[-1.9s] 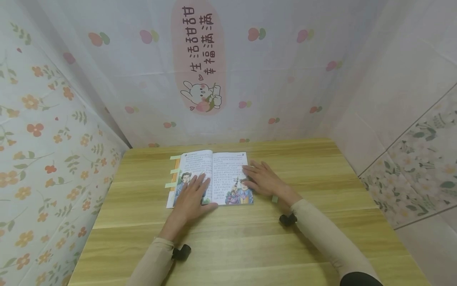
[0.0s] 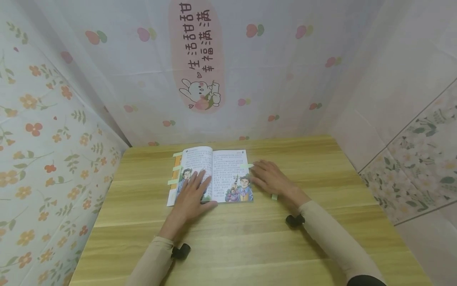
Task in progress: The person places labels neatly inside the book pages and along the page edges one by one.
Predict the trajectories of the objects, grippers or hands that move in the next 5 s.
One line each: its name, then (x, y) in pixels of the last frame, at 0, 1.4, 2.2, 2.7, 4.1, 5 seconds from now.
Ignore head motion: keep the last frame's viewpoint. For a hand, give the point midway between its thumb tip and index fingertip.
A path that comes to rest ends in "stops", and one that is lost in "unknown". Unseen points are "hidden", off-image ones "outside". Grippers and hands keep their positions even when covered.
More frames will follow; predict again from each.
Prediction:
illustrated storybook: (212, 176) (213, 175) (214, 175) (213, 175) (222, 173) (229, 174)
left hand: (216, 190) (198, 189) (183, 189) (180, 187) (204, 178) (231, 194)

